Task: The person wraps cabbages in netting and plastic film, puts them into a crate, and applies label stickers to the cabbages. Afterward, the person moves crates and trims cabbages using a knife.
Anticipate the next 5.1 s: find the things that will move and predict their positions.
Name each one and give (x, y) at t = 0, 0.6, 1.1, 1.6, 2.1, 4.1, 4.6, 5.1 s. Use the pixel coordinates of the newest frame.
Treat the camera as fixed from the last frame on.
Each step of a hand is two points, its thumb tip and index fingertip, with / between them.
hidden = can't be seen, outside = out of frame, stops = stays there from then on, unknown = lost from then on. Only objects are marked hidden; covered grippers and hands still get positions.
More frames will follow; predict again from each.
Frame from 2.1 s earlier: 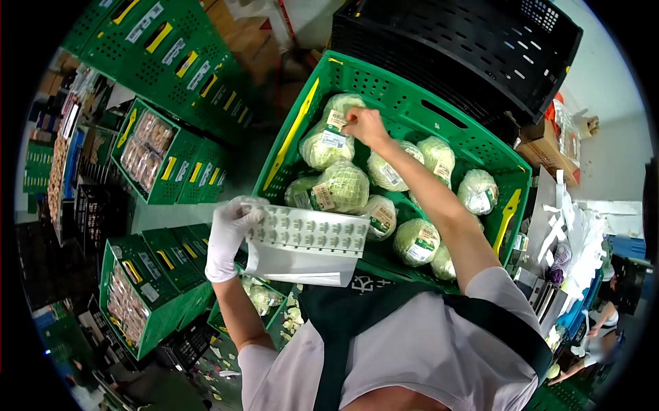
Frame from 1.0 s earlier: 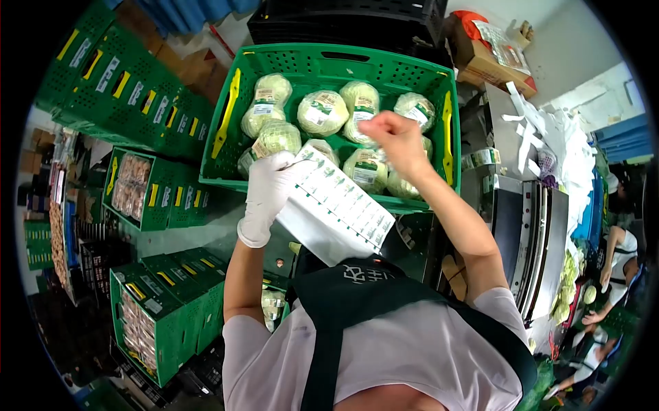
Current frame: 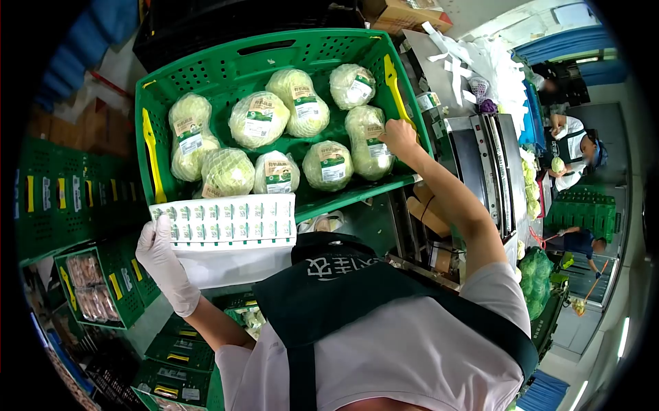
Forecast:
white sheet of label stickers: (227, 236) (219, 247) (211, 251) (202, 273) (185, 295) hidden (467, 87) (467, 87)
green crate of wrapped cabbages: (278, 125) (278, 125) (278, 125) (278, 125) (278, 125) (278, 125) (297, 127) (332, 131)
left hand: (161, 215)/(170, 217) (153, 234)/(160, 237) (145, 248)/(154, 249) (137, 281)/(143, 277) (126, 317)/(133, 307) unknown
right hand: (382, 135)/(389, 131) (351, 146)/(352, 144) (337, 158)/(348, 152) (285, 171)/(294, 162) (226, 207)/(226, 199) unknown

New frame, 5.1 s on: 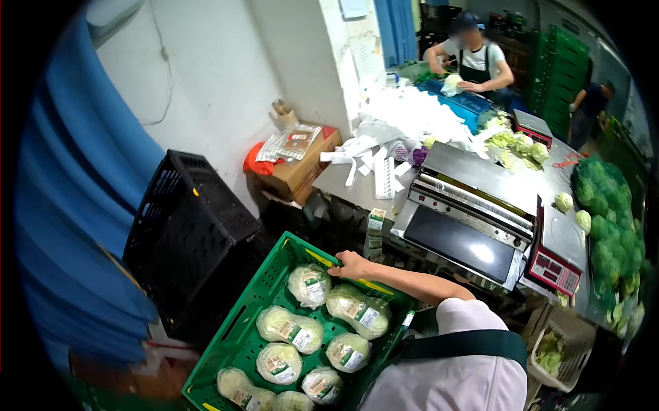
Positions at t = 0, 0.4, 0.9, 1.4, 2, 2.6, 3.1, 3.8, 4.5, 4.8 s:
green crate of wrapped cabbages: (301, 337) (326, 391) outside outside outside outside outside outside outside outside
empty green folding crate: hidden (293, 341) (293, 341) (293, 341) (293, 341) (293, 341) (293, 341) (304, 348) (307, 336) (305, 337)
left hand: outside/(235, 410) outside outside outside outside outside outside (354, 404)/(353, 404) outside outside
right hand: (328, 271)/(337, 268) (326, 301)/(325, 298) (319, 337)/(323, 333) outside outside outside outside (295, 335)/(296, 328) (297, 322)/(299, 317) (297, 321)/(299, 317)

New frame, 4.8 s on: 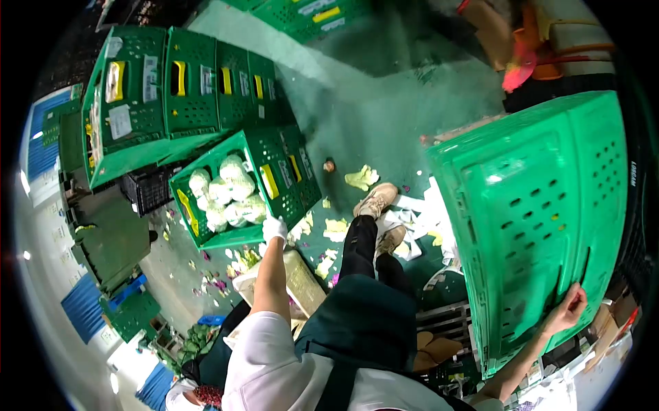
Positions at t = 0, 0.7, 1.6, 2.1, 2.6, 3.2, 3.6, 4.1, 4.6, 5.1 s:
empty green folding crate: (541, 221) (565, 246) (536, 220) (553, 232) (559, 284) (570, 303) stops
left hand: (281, 214)/(273, 217) (568, 276)/(585, 257) (523, 273)/(541, 268) (605, 133)/(597, 90) unknown

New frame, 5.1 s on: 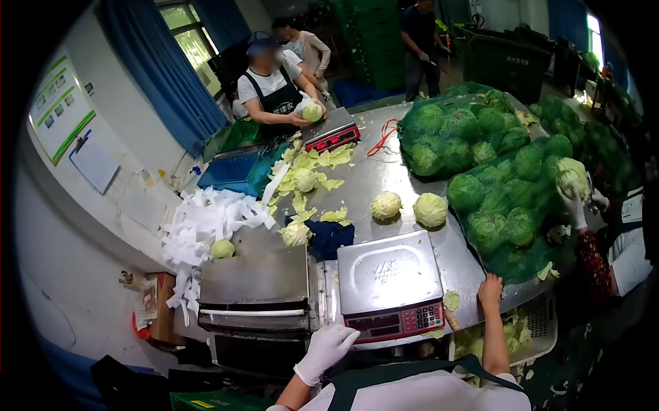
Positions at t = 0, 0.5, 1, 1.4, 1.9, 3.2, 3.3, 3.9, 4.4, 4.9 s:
curved knife with wooden handle: (450, 316) (450, 316) (450, 316) (450, 312) (448, 314) (468, 294) (481, 286) (487, 286) (499, 304) (506, 253)
green mesh bag of cabbages: (510, 206) (510, 206) (510, 206) (510, 206) (510, 206) (510, 206) (510, 206) (510, 206) (518, 199) (517, 193)
pale trimmed cabbage: (430, 210) (430, 210) (430, 210) (430, 210) (437, 215) (313, 188) stops
left hand: (356, 332)/(354, 332) (336, 324)/(333, 325) (369, 304)/(366, 303) (425, 240)/(422, 226) (444, 224)/(439, 193) (400, 201)/(399, 192) (408, 210)/(408, 200) (396, 236)/(393, 227) (509, 232)/(510, 229) (496, 219)/(496, 216)
right hand: (483, 281)/(487, 276) (465, 285)/(469, 281) (473, 273)/(477, 267) (451, 322)/(458, 314) (446, 319)/(453, 323) (472, 314)/(478, 310) (476, 312)/(481, 309) (473, 298)/(473, 305) (483, 315)/(484, 319) (497, 266)/(500, 266)

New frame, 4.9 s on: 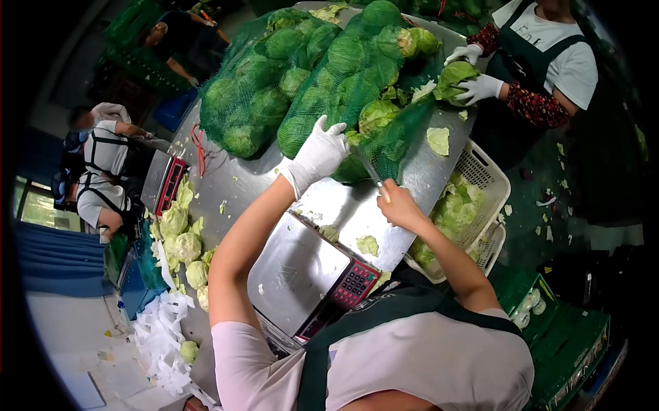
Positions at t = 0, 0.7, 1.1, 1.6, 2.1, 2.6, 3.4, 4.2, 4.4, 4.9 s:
curved knife with wooden handle: (377, 181) (381, 202) (340, 196) (393, 174) (417, 201) (449, 219) (437, 200) (417, 215) (429, 213) (415, 218)
green mesh bag of cabbages: (350, 98) (353, 101) (348, 101) (355, 89) (349, 100) (352, 113) stops
green cabbage with loose outer leaves: (350, 164) (350, 164) (350, 164) (350, 164) (357, 156) (384, 182) (390, 173) (390, 221) (388, 221) (392, 213)
left hand: (340, 151)/(337, 147) (308, 136)/(310, 135) (297, 136)/(297, 137) (315, 110)/(311, 117) (359, 142)/(347, 154) (412, 215)/(416, 208) (388, 166)/(358, 157) (396, 247)/(368, 204) (398, 236)/(365, 195) (408, 235)/(370, 201)
right hand: (380, 195)/(384, 190) (391, 221)/(396, 216) (350, 216)/(354, 208) (398, 193)/(404, 186) (418, 215)/(422, 208) (442, 237)/(444, 236) (425, 202)/(430, 190) (407, 224)/(407, 231) (424, 234)/(431, 239) (417, 237)/(425, 234)

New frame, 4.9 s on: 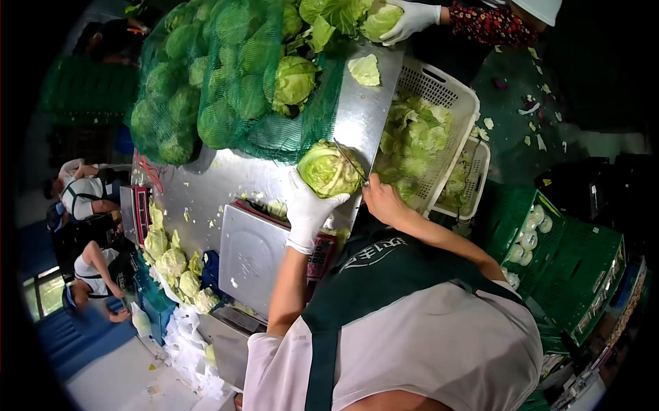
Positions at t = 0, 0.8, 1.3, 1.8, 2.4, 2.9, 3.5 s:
curved knife with wooden handle: (355, 167) (371, 173) (363, 166) (370, 168) (393, 167) (356, 153) (338, 155)
green cabbage with loose outer leaves: (329, 170) (347, 161) (337, 171) (334, 169) (328, 166) (333, 168) (329, 160)
left hand: (346, 193)/(295, 167) (361, 182)/(326, 146) (344, 197)/(303, 165) (322, 175)/(304, 163) (306, 175)/(296, 164) (312, 168)/(291, 156) (341, 174)/(298, 150)
right hand: (363, 189)/(372, 182) (380, 185)/(388, 181) (370, 177)/(376, 163) (381, 189)/(377, 161) (389, 185)/(393, 170) (357, 161)/(355, 143) (358, 171)/(355, 146)

